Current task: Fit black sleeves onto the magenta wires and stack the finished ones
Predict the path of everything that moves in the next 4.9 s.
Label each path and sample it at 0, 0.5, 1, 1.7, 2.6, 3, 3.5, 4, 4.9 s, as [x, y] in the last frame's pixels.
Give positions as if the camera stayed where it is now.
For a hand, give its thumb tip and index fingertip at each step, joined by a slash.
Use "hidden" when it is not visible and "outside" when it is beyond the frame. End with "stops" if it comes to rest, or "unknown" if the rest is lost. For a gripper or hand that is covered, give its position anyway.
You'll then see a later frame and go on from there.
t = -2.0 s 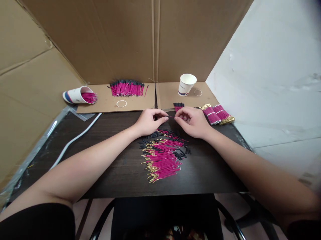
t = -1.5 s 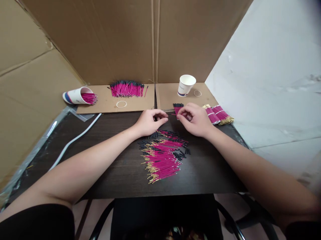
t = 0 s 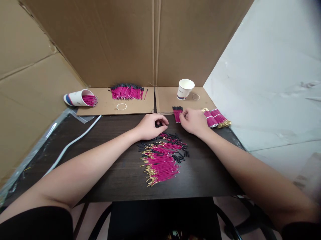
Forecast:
left hand: [166, 127]/[167, 127] [166, 135]/[166, 133] [166, 134]/[165, 135] [165, 128]/[164, 129] [163, 121]/[168, 123] stops
right hand: [181, 114]/[184, 119] [175, 124]/[180, 127] [174, 141]/[173, 140] [174, 138]/[174, 139] [170, 138]/[169, 139] [170, 135]/[170, 136] [171, 139]/[170, 139] [168, 139]/[170, 141] [169, 139]/[170, 142]

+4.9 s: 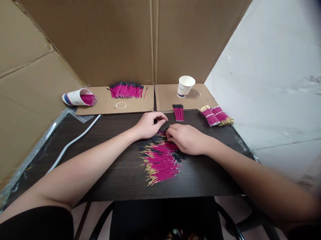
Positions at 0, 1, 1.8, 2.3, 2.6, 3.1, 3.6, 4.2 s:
magenta wire with gold tip: hidden hidden [171, 130] [174, 120] [172, 118] [171, 120] stops
right hand: [169, 138]/[170, 140] [168, 139]/[170, 141] [173, 130]/[173, 132] [173, 121]/[175, 124] [174, 120]/[173, 122] [173, 122]/[172, 124] stops

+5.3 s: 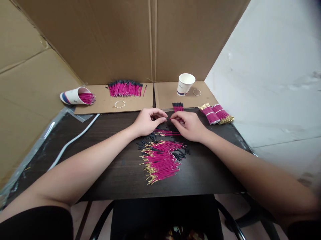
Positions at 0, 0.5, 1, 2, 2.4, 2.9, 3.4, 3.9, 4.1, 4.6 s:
magenta wire with gold tip: [172, 119] [172, 120] [171, 120] [171, 118] [187, 107] [183, 112] [182, 112] hidden hidden hidden
short black sleeve: [168, 119] [168, 119] [168, 119] [166, 115] [184, 102] [183, 105] [182, 105] hidden hidden hidden
left hand: [167, 120]/[167, 118] [166, 121]/[167, 117] [167, 121]/[167, 119] [165, 118]/[166, 115] [168, 124]/[166, 124] [167, 126]/[167, 127] [166, 124]/[165, 126] [167, 125]/[168, 125] [167, 125]/[168, 126] [164, 119]/[165, 122]
right hand: [172, 121]/[171, 122] [172, 121]/[171, 122] [172, 120]/[171, 122] [176, 119]/[177, 122] [187, 111]/[189, 115] [185, 113]/[187, 117] [183, 113]/[186, 117] [184, 111]/[187, 117] [183, 111]/[187, 115] [173, 134]/[173, 136]

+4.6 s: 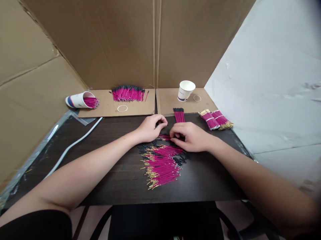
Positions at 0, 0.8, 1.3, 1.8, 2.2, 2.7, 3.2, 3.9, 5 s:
magenta wire with gold tip: hidden hidden hidden hidden hidden [170, 131] [173, 123] [173, 120] [173, 120]
right hand: [174, 139]/[174, 140] [172, 141]/[173, 142] [170, 142]/[175, 144] [173, 141]/[176, 145] [171, 141]/[174, 143] [175, 130]/[174, 132] [177, 120]/[176, 119] [180, 117]/[178, 116] [179, 117]/[177, 117]

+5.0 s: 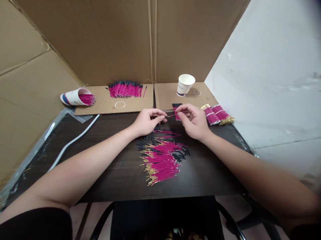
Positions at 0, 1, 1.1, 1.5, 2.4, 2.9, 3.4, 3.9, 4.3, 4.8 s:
magenta wire with gold tip: [172, 116] [170, 116] [170, 116] [169, 117] [170, 116] [170, 116] [182, 111] [182, 112] hidden hidden
left hand: [165, 118]/[167, 117] [166, 118]/[167, 119] [166, 118]/[167, 119] [166, 118]/[167, 120] [165, 116]/[166, 116] [165, 116]/[165, 116] [164, 117]/[164, 113] [164, 119]/[164, 116] [165, 123]/[165, 123] [164, 129]/[165, 131]
right hand: [178, 113]/[176, 113] [179, 115]/[173, 118] [179, 116]/[172, 119] [179, 118]/[169, 120] [175, 117]/[173, 119] [175, 117]/[174, 120] [183, 110]/[186, 114] [182, 109]/[185, 114] [178, 114]/[183, 118] [174, 138]/[174, 140]

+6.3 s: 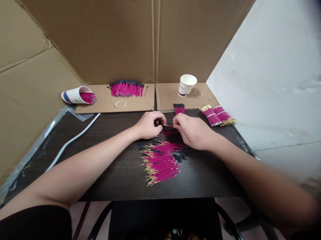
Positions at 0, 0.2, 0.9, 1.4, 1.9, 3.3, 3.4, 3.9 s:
magenta wire with gold tip: [170, 126] [173, 113] [173, 119] [172, 123] [168, 128] [176, 120] [174, 121] [172, 123]
left hand: [159, 127]/[164, 127] [165, 129]/[167, 129] [166, 130]/[166, 130] [166, 127]/[165, 129] [163, 117]/[163, 119] [169, 126]/[173, 122] [169, 126]/[173, 123] [166, 124]/[166, 125]
right hand: [176, 126]/[175, 127] [179, 118]/[177, 117] [177, 120]/[176, 124] [174, 123]/[174, 128] [169, 128]/[171, 133] [176, 122]/[179, 124] [176, 123]/[178, 125] [178, 123]/[177, 127]

